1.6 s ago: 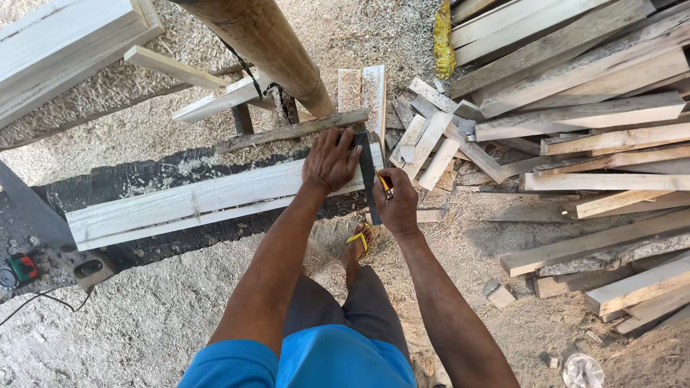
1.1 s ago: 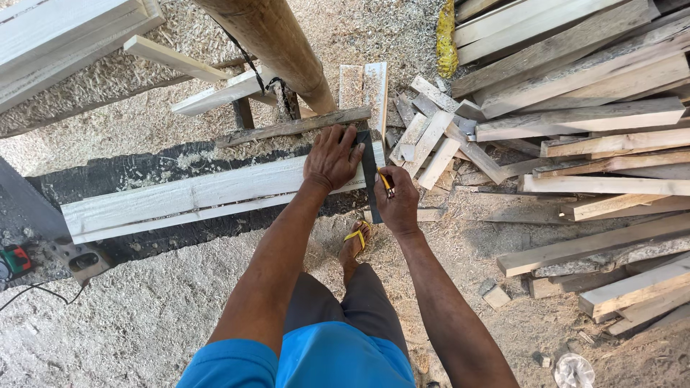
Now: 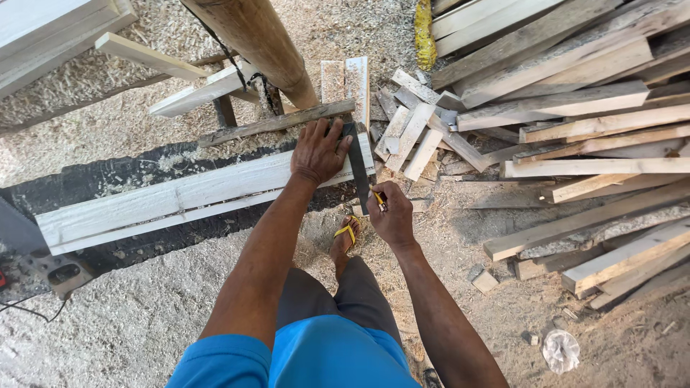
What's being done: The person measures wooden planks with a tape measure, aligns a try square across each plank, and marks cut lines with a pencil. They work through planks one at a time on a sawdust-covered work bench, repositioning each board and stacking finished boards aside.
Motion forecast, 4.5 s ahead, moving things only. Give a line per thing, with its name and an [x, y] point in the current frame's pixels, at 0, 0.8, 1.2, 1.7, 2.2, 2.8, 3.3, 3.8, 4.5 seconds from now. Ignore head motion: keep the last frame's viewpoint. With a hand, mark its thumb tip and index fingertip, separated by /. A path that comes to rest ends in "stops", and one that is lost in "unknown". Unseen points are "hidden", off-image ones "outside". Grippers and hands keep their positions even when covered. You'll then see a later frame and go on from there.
metal try square: [357, 165] [150, 212] [110, 216] [62, 233] [60, 235] [64, 235] [71, 235] [98, 234] [73, 251]
yellow pencil: [378, 199] [245, 172] [135, 175] [81, 171] [79, 170] [68, 174] outside [20, 215] [40, 229]
left hand: [359, 130]/[346, 108] [170, 190]/[188, 175] [113, 188]/[135, 179] [76, 184]/[51, 159] [80, 182]/[44, 157] [79, 182]/[48, 157] [80, 181]/[72, 167] [112, 185]/[95, 168] [68, 178]/[32, 171]
right hand: [364, 183]/[370, 176] [238, 175]/[245, 174] [118, 185]/[123, 180] [62, 177]/[68, 178] [62, 180]/[65, 181] [54, 183]/[58, 187] outside [2, 221]/[14, 214] [33, 244]/[41, 236]

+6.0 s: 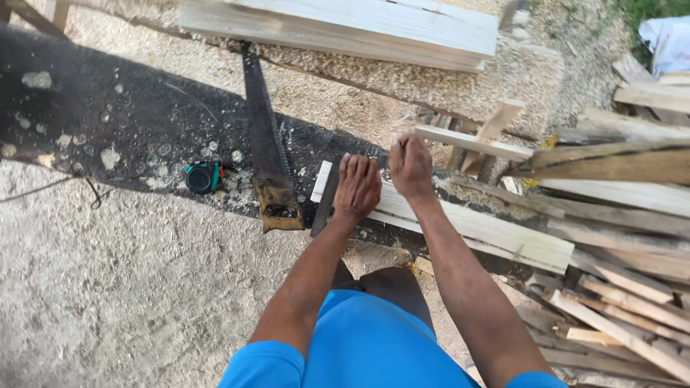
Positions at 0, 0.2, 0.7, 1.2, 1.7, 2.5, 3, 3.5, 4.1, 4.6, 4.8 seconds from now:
pale wooden plank with dark streak: [444, 219] [451, 220] [453, 220] [453, 220] [453, 220] [434, 217] [376, 190] [302, 16] [324, 13] outside outside
metal try square: [328, 196] [369, 171] [356, 196] [267, 168] [256, 154] [258, 170] stops
yellow pencil: [401, 145] [392, 189] hidden hidden hidden hidden hidden hidden hidden [320, 124] [323, 137]
green and black tape measure: [203, 178] [203, 178] [203, 178] [199, 167] [203, 165] [204, 175] [204, 175] [204, 175] [204, 175] [206, 164] [203, 160]
left hand: [382, 168]/[376, 155] [396, 158]/[386, 151] [346, 170]/[341, 169] [217, 163]/[193, 132] [223, 172]/[189, 136] [425, 244]/[448, 197] [361, 206]/[381, 164] [301, 56]/outside [328, 48]/outside [237, 176]/[208, 142] [224, 173]/[199, 146]
right hand: [386, 128]/[387, 138] [383, 181]/[383, 174] [344, 233]/[350, 221] [238, 197]/[266, 179] [228, 171]/[260, 146] [468, 266]/[480, 253] [437, 230]/[463, 189] [372, 168]/[393, 133] [354, 164]/[365, 148] [314, 128]/[318, 124] [314, 144]/[318, 144]

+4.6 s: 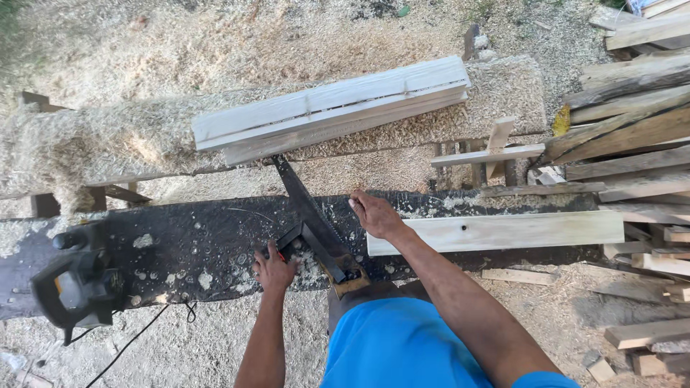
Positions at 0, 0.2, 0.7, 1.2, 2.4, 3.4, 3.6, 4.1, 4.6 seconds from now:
yellow pencil: [354, 197] [359, 205] [480, 226] [607, 247] [638, 247] [645, 250] [645, 249] [637, 256] [501, 264]
green and black tape measure: [277, 262] [274, 259] [420, 260] [543, 250] [522, 234] [537, 236] [537, 236] [527, 235] [453, 241]
left hand: [300, 260]/[269, 241] [289, 261]/[263, 246] [404, 259]/[397, 242] [517, 245]/[490, 243] [494, 235]/[469, 229] [507, 236]/[478, 228] [506, 236]/[478, 229] [499, 235]/[474, 229] [447, 237]/[426, 224]
right hand: [350, 203]/[352, 197] [354, 215]/[357, 212] [405, 251]/[407, 240] [588, 243]/[580, 241] [627, 231]/[637, 232] [633, 231]/[650, 235] [633, 230]/[649, 236] [625, 237]/[635, 244] [489, 256]/[495, 253]

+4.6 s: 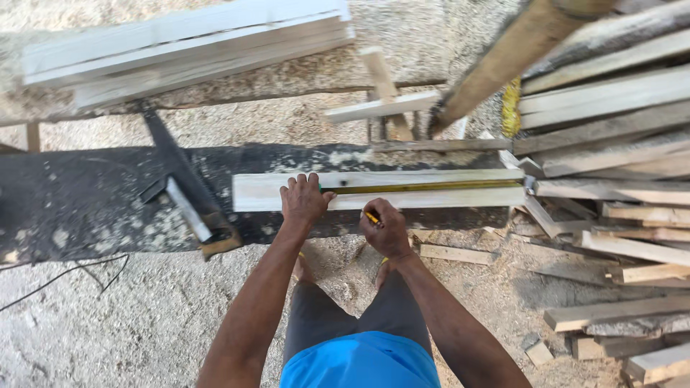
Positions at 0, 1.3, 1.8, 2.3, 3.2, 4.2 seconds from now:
yellow pencil: [373, 218] [223, 196] [222, 197] [223, 197] [236, 202] [270, 200]
green and black tape measure: [316, 190] [213, 192] [214, 191] [216, 192] [209, 199] [154, 198]
left hand: [336, 194]/[315, 180] [234, 191]/[219, 175] [236, 191]/[220, 176] [237, 191]/[222, 177] [224, 195]/[214, 194] [178, 205]/[153, 174]
right hand: [361, 209]/[366, 205] [201, 181]/[211, 178] [200, 180]/[209, 178] [201, 180]/[210, 179] [213, 183]/[224, 189] [252, 187]/[264, 195]

